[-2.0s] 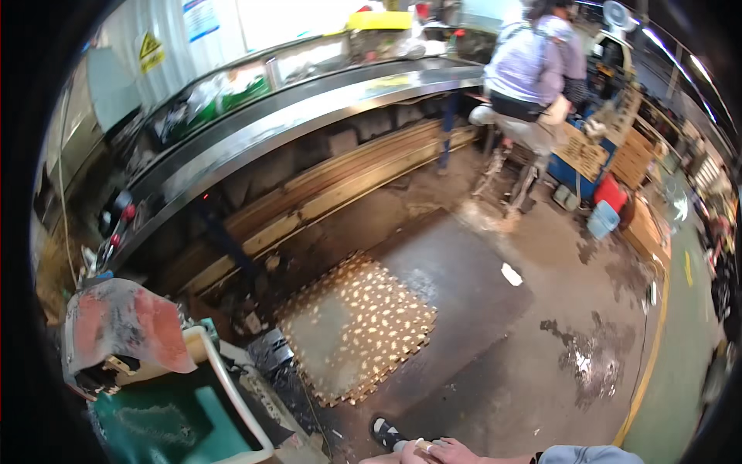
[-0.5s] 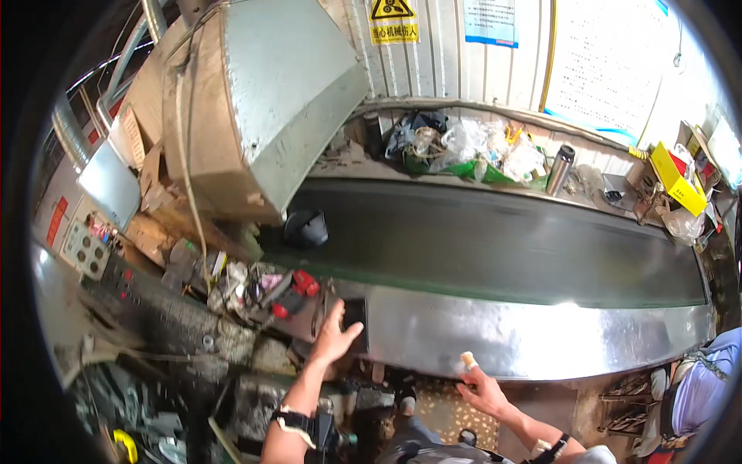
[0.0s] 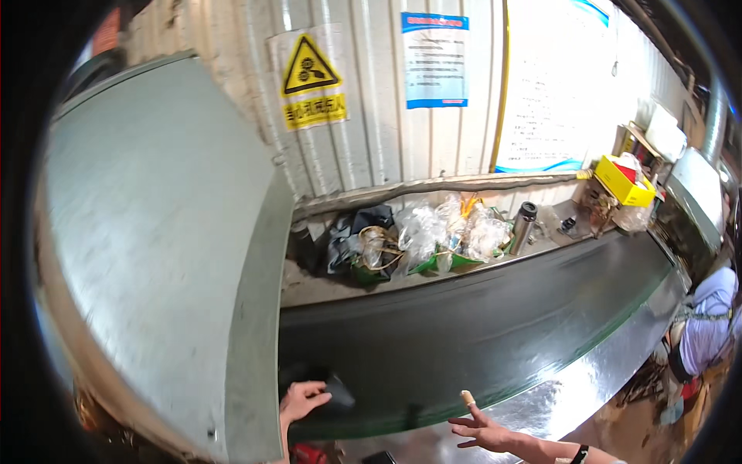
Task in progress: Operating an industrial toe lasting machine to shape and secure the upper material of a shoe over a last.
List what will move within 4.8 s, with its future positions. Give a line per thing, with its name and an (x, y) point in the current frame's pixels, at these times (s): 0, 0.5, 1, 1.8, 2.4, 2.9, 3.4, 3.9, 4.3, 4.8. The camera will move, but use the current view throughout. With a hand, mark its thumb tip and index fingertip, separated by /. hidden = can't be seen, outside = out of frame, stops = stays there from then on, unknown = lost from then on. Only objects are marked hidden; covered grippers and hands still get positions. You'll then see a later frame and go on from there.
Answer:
black leather shoe upper: (326, 391) (408, 395) (503, 399) (472, 447) (493, 448) outside hidden hidden hidden hidden
green shoe last with white insole: hidden hidden (356, 416) (504, 458) (521, 458) outside hidden hidden hidden hidden
left hand: (310, 394)/(306, 385) (246, 399)/(226, 381) (365, 443)/(369, 424) (433, 425)/(432, 428) (470, 427)/(442, 432) outside unknown
right hand: (451, 430)/(464, 400) (446, 409)/(446, 392) (534, 410)/(527, 401) outside outside/(520, 450) outside/(496, 456) unknown

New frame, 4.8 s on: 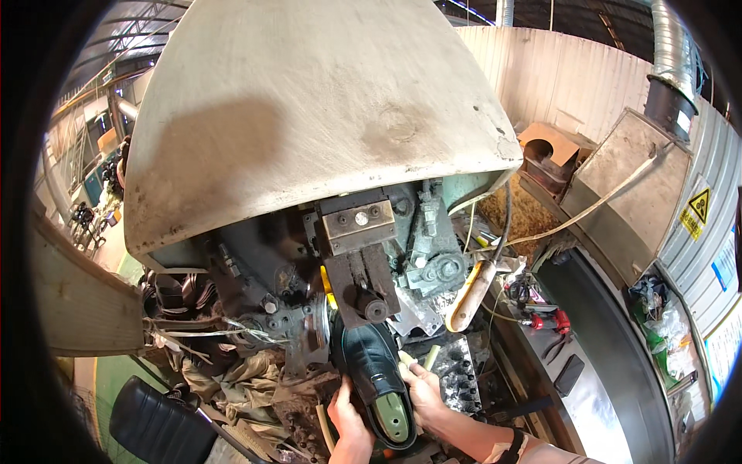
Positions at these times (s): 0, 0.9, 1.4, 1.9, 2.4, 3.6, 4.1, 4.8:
black leather shoe upper: (372, 367) (371, 372) (378, 387) (378, 376) (371, 369) (376, 371) stops
green shoe last with white insole: (392, 415) (390, 420) (389, 414) (387, 400) (379, 399) (382, 404) (390, 404) (390, 407)
left hand: (341, 377)/(358, 373) (342, 382)/(360, 383) (354, 413)/(339, 397) (408, 407)/(359, 377) (398, 404)/(354, 376) (397, 406)/(352, 378) (391, 389)/(363, 362) (353, 406)/(342, 393)
right hand: (399, 365)/(396, 354) (402, 374)/(394, 382) (453, 407)/(455, 396) (442, 394)/(446, 385) (436, 394)/(438, 382) (437, 389)/(439, 382) (443, 385)/(442, 377) (372, 414)/(415, 353)

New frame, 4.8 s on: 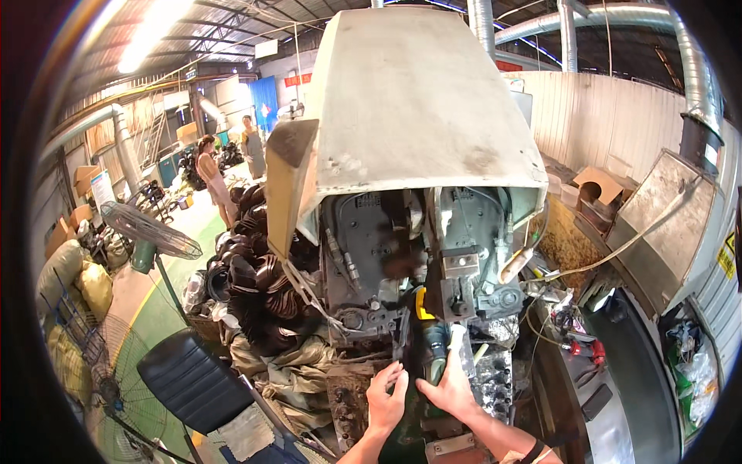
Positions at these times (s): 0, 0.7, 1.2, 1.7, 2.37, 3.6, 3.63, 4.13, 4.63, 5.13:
black leather shoe upper: (435, 342) (503, 426) outside hidden hidden hidden hidden hidden hidden hidden
green shoe last with white insole: (436, 369) outside outside hidden hidden hidden hidden hidden hidden hidden
black leather shoe upper: (608, 303) (608, 303) (608, 303) (608, 303) (613, 321) outside outside outside hidden hidden
left hand: (403, 375)/(396, 363) (510, 406)/(504, 386) (565, 438)/(565, 432) (561, 442)/(558, 437) (606, 342)/(614, 326) (626, 373)/(634, 367) (631, 384)/(638, 380) outside (647, 434)/(646, 434) (650, 417)/(645, 417)
right hand: (418, 382)/(464, 333) outside/(540, 448) outside unknown

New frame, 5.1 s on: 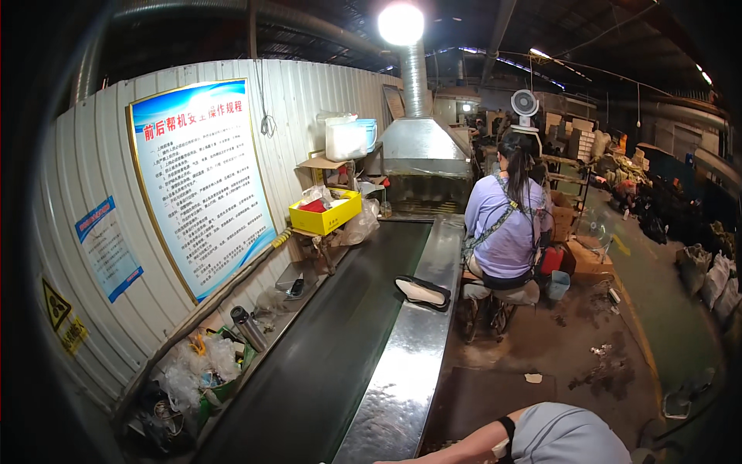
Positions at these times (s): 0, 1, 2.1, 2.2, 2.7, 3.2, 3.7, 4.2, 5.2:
right hand: outside outside/(327, 458) outside outside outside unknown

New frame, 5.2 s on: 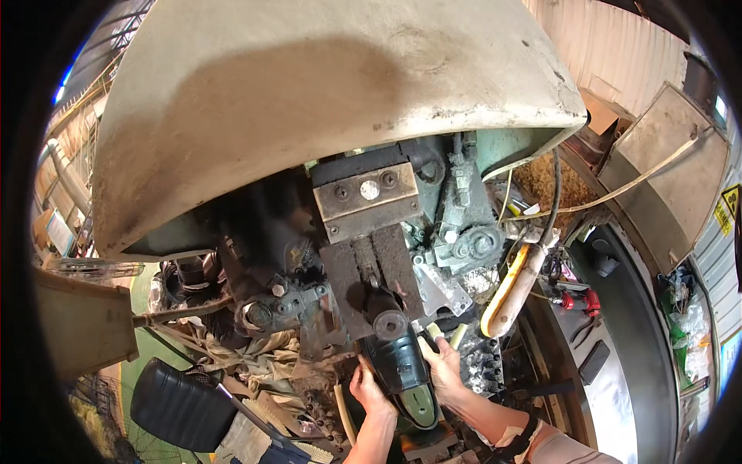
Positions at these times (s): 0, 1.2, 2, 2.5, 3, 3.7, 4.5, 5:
black leather shoe upper: (395, 357) (391, 343) (388, 338) (390, 337) (397, 342) (451, 378) hidden hidden
green shoe last with white insole: (417, 405) (418, 400) (415, 398) (416, 397) (413, 395) (445, 414) hidden hidden
black leather shoe upper: (603, 258) (603, 258) (603, 258) (603, 258) (603, 258) (603, 258) (618, 277) (637, 370)
left hand: (359, 357)/(372, 354) (336, 423)/(321, 417) (367, 360)/(378, 348) (365, 360)/(384, 347) (416, 389)/(373, 356) (502, 404)/(492, 385) (607, 300)/(615, 269) (572, 254)/(569, 234)
right hand: (420, 341)/(422, 330) (428, 350)/(414, 343) (424, 345)/(394, 354) (429, 347)/(399, 353) (448, 390)/(451, 370) (588, 427)/(579, 422) (621, 425)/(620, 422) (628, 398)/(629, 399)

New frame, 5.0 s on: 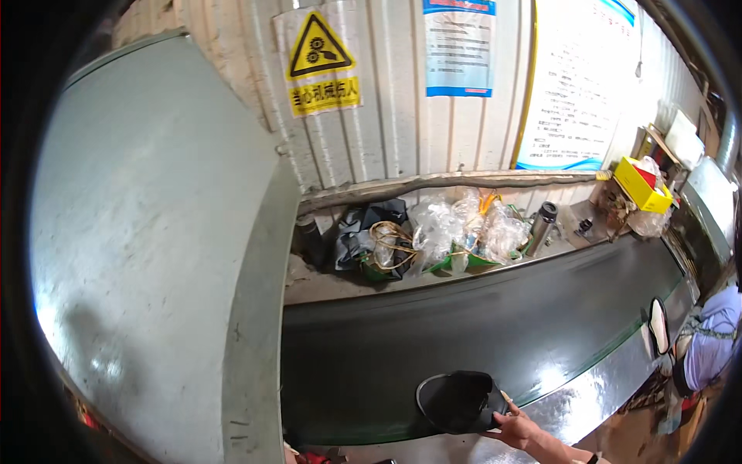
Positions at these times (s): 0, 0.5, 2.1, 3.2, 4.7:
black leather shoe upper: (460, 403) (521, 408) (505, 456) hidden hidden
green shoe last with white insole: hidden (425, 423) outside hidden hidden
left hand: (271, 385)/(247, 374) (401, 438)/(405, 419) (493, 432)/(471, 432) unknown
right hand: (491, 418)/(496, 395) (555, 422)/(548, 413) outside/(535, 463) unknown

